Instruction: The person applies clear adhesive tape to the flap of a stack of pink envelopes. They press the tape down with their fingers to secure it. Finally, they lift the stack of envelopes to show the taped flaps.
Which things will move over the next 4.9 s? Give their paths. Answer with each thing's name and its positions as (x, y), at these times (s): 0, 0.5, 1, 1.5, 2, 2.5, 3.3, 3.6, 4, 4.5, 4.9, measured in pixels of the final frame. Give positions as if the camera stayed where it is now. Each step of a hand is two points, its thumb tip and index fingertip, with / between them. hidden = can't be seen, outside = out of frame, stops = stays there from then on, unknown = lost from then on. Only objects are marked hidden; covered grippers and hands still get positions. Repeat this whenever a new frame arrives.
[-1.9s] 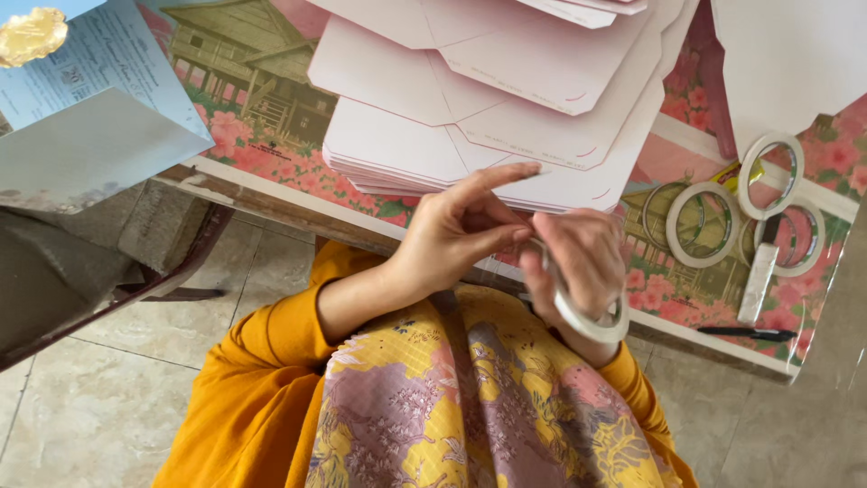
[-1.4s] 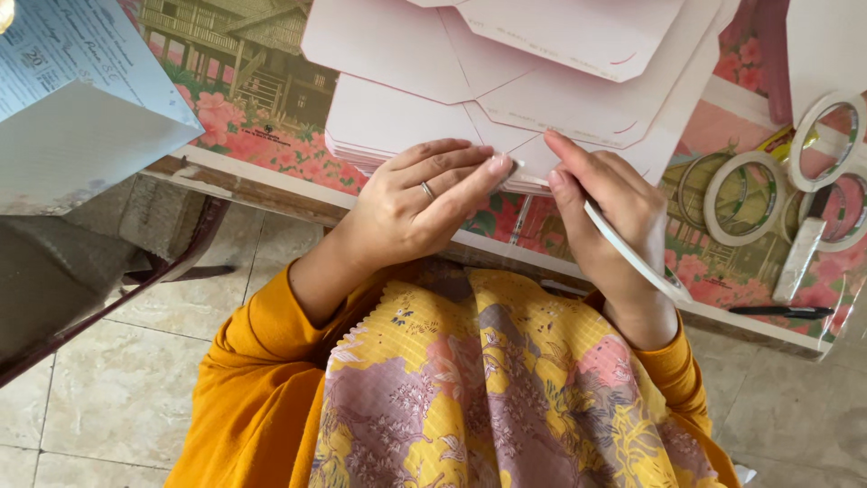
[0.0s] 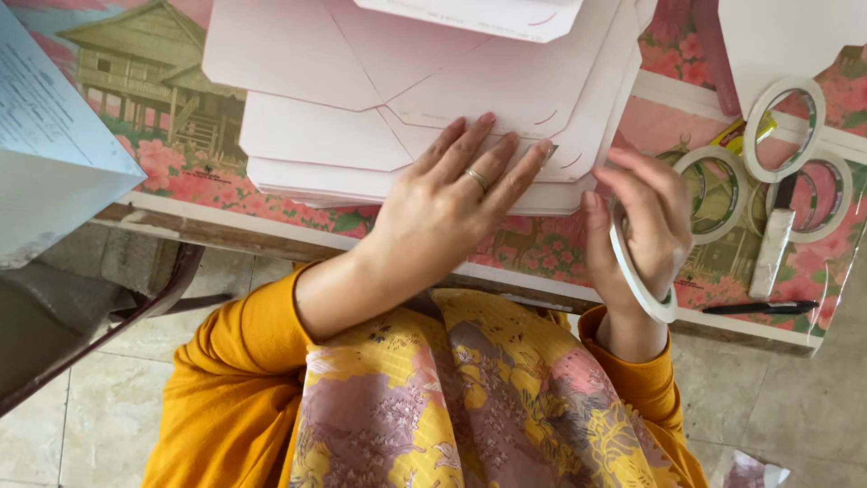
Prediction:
white tape roll: (642, 264) (567, 284) (625, 273) (641, 267) (625, 258) (584, 278) (623, 261) (644, 271) (617, 255) (642, 274) (620, 246)
stack of pink envelopes: (433, 98) (426, 103) (426, 103) (426, 103) (427, 91) (429, 101) (429, 101) (429, 101) (425, 86) (424, 91) (428, 67)
left hand: (504, 184)/(545, 147) (402, 183)/(431, 142) (397, 202)/(432, 177) (555, 230)/(598, 203) (483, 166)/(525, 133) (422, 166)/(457, 127) (425, 201)/(438, 179) (555, 203)/(609, 189) (458, 138)/(516, 97) (488, 139)/(553, 100) (454, 72)/(522, 23)
right hand: (595, 192)/(599, 172) (502, 207)/(511, 214) (561, 197)/(576, 195) (588, 195)/(596, 195) (574, 187)/(576, 154) (530, 198)/(531, 210) (571, 175)/(585, 185) (587, 182)/(599, 187) (563, 174)/(559, 156) (636, 187)/(640, 165) (564, 169)/(573, 118)

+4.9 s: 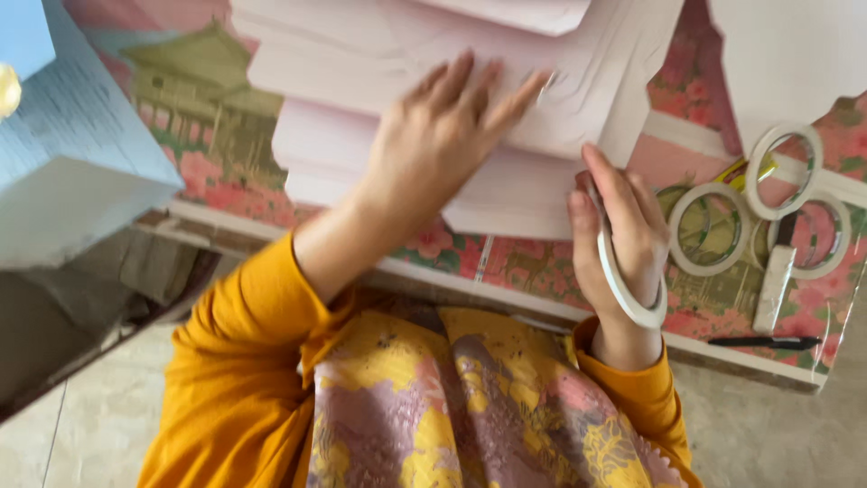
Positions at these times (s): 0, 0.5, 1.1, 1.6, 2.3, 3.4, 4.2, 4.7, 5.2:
white tape roll: (630, 268) (588, 292) (619, 270) (622, 275) (630, 259) (618, 271) (594, 264) (575, 294) (577, 272)
stack of pink envelopes: (454, 102) (451, 118) (445, 122) (445, 122) (459, 119) (445, 122) (455, 124) (441, 123) (435, 126)
left hand: (479, 107)/(545, 68) (485, 198)/(518, 152) (440, 208)/(445, 167) (538, 222)/(572, 174) (533, 212)/(537, 151) (447, 209)/(451, 174) (460, 127)/(496, 79) (512, 225)/(511, 157) (432, 202)/(444, 166)
right hand: (579, 197)/(587, 152) (530, 207)/(525, 178) (566, 188)/(576, 170) (568, 185)/(583, 215) (587, 186)/(595, 157) (577, 187)/(578, 187) (547, 190)/(556, 158) (534, 219)/(534, 206) (525, 185)/(529, 166)

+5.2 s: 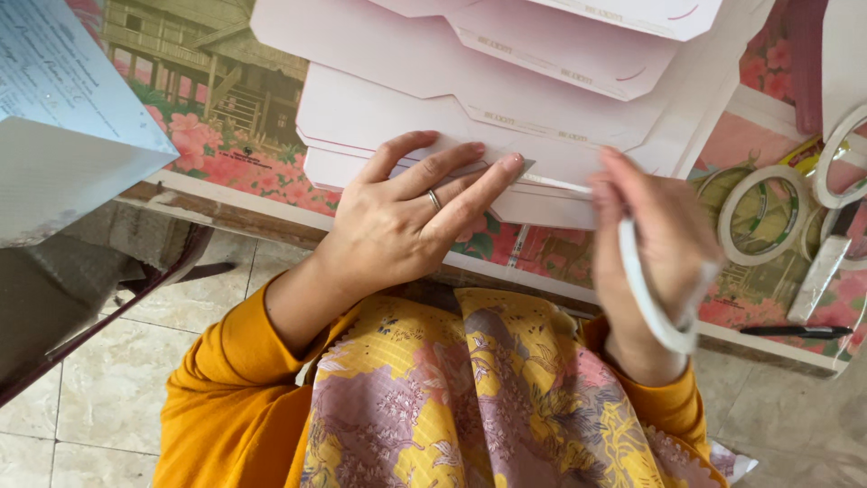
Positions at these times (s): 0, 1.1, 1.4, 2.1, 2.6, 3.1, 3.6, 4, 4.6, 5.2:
white tape roll: (657, 287) (717, 281) (678, 317) (699, 287) (731, 289) (715, 279) (707, 323) (624, 290) (724, 285) (702, 271)
stack of pink envelopes: (504, 106) (515, 93) (505, 102) (512, 98) (512, 98) (535, 87) (523, 103) (524, 100) (524, 100) (535, 111)
left hand: (490, 198)/(514, 159) (551, 161)/(626, 117) (622, 240)/(659, 158) (496, 187)/(526, 150) (663, 221)/(733, 191) (546, 115)/(624, 72) (580, 208)/(598, 162) (496, 209)/(523, 172) (605, 238)/(653, 190) (498, 73)/(578, 22)
right hand: (598, 179)/(608, 157) (660, 201)/(660, 155) (627, 216)/(626, 207) (644, 178)/(655, 162) (678, 187)/(662, 174) (664, 188)/(657, 156) (653, 223)/(639, 207) (564, 188)/(548, 166) (665, 192)/(663, 197) (645, 171)/(649, 146)

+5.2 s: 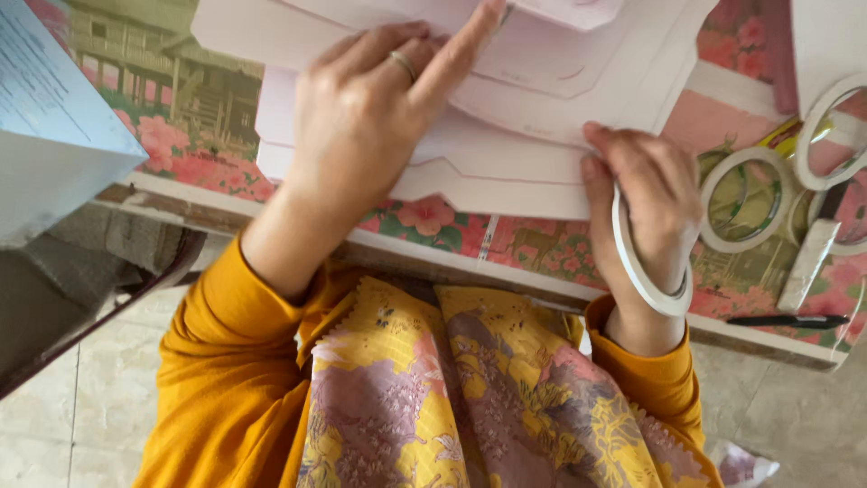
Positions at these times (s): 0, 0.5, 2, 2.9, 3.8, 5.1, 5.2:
white tape roll: (652, 253) (622, 316) (655, 260) (571, 267) (681, 275) (619, 346) (640, 344)
stack of pink envelopes: (467, 95) (447, 80) (478, 88) (456, 88) (464, 82) (463, 103) (460, 101)
left hand: (434, 60)/(494, 3) (542, 234)/(578, 155) (413, 59)/outside (428, 198)/(470, 165) (537, 164)/(570, 130) (570, 200)/(626, 170) (550, 223)/(583, 185)
right hand: (592, 153)/(593, 128) (565, 224)/(565, 211) (605, 160)/(596, 142) (505, 166)/(496, 145) (682, 177)/(695, 166) (579, 262)/(577, 261) (599, 264)/(596, 256)

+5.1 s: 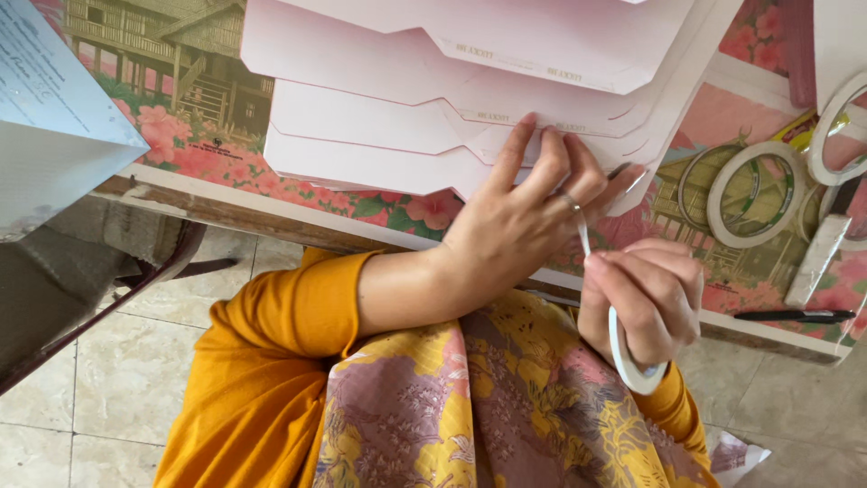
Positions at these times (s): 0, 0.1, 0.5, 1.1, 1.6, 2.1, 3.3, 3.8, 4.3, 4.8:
white tape roll: (635, 346) (655, 343) (581, 291) (669, 291) (660, 278) (635, 320) (695, 304) (673, 293) (667, 268) (624, 341)
left hand: (583, 197)/(643, 167) (563, 220)/(599, 182) (427, 236)/(458, 212) (553, 242)/(591, 204) (461, 80)/(566, 31) (604, 211)/(621, 142) (625, 246)/(680, 230) (530, 167)/(578, 133) (466, 48)/outside (561, 213)/(604, 163)
right hand: (594, 261)/(592, 260) (614, 263)/(611, 254) (520, 201)/(513, 175) (622, 204)/(617, 198) (628, 184)/(629, 165) (601, 210)/(591, 237) (632, 200)/(627, 196) (621, 210)/(634, 170) (613, 205)/(620, 152) (568, 251)/(563, 245)

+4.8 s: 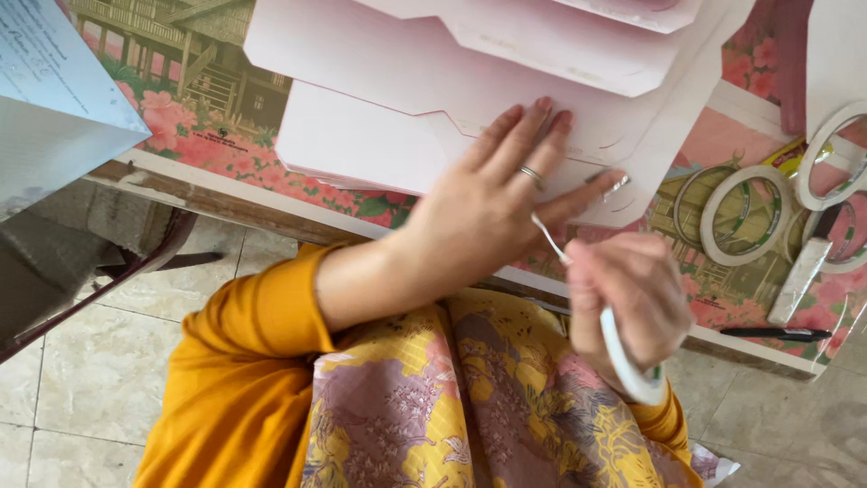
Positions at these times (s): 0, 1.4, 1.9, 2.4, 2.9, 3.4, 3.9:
white tape roll: (631, 352) (645, 306) (647, 318) (586, 303) (668, 306) (704, 313) (667, 316)
left hand: (570, 223)/(617, 178) (491, 128)/(564, 88) (575, 247)/(601, 166) (418, 215)/(455, 187) (484, 228)/(518, 202) (539, 154)/(621, 138) (571, 244)/(583, 175)
right hand: (579, 262)/(575, 256) (627, 209)/(642, 203) (622, 224)/(618, 214) (533, 212)/(524, 192) (633, 207)/(633, 207) (696, 218)/(708, 206) (629, 225)/(631, 206)

